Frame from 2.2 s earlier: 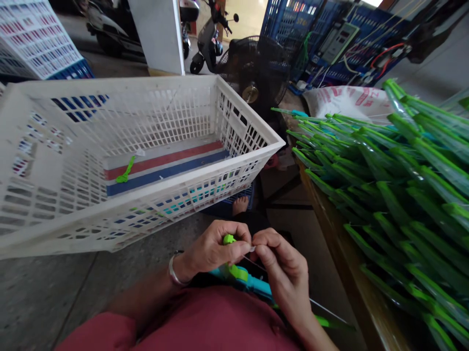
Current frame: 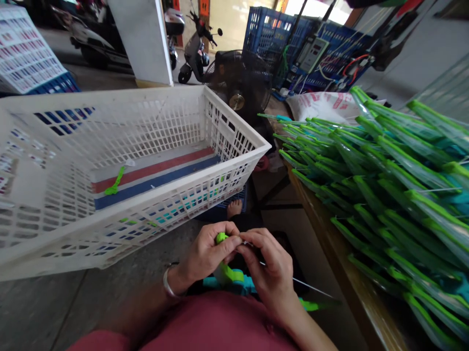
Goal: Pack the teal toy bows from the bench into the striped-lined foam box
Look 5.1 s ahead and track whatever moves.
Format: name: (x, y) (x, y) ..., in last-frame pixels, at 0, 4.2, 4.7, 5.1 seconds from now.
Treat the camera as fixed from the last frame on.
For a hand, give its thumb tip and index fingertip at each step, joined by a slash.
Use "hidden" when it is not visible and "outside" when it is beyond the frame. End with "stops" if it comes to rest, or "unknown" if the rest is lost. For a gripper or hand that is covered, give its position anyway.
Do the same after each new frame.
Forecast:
teal and green toy bow: hidden (262, 126) (289, 185) (288, 195)
small green plastic clip: hidden hidden (439, 292) (333, 232)
left hand: (243, 238)/(237, 248) (288, 153)/(271, 157) (301, 201)/(295, 208) unknown

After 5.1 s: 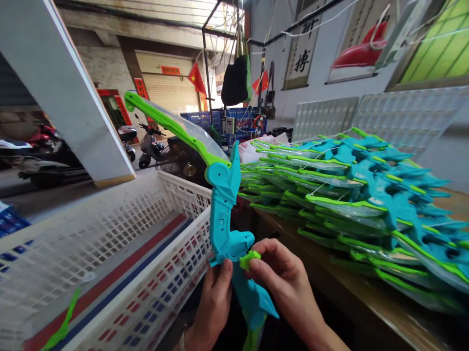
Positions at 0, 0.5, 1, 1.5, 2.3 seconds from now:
teal and green toy bow: (227, 241) (237, 247) (240, 247) (240, 251) (233, 253)
right hand: (250, 261)/(252, 257) (256, 257)/(254, 249) (259, 259)/(258, 251) (256, 262)/(253, 243) (246, 265)/(253, 255)

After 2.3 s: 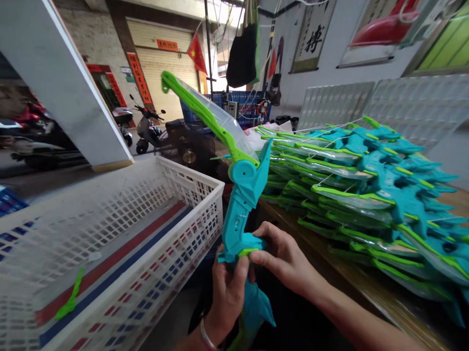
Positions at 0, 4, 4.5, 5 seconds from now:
teal and green toy bow: (236, 242) (205, 314) (209, 316) (209, 322)
small green plastic clip: (246, 253) (230, 317) (232, 312) (228, 319)
left hand: (243, 262)/(239, 260) (215, 299)/(219, 306) (217, 305)/(220, 309) (219, 304)/(221, 311)
right hand: (251, 255)/(258, 245) (236, 338)/(228, 313) (241, 325)/(233, 314) (239, 345)/(228, 331)

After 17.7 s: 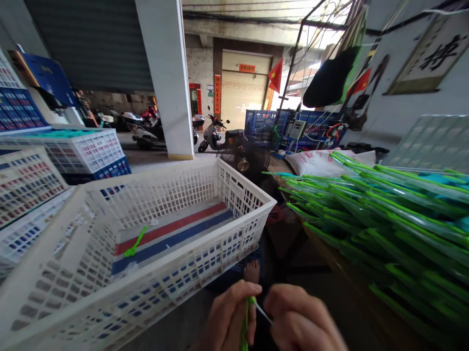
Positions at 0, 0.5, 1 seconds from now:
teal and green toy bow: hidden (243, 309) (250, 325)

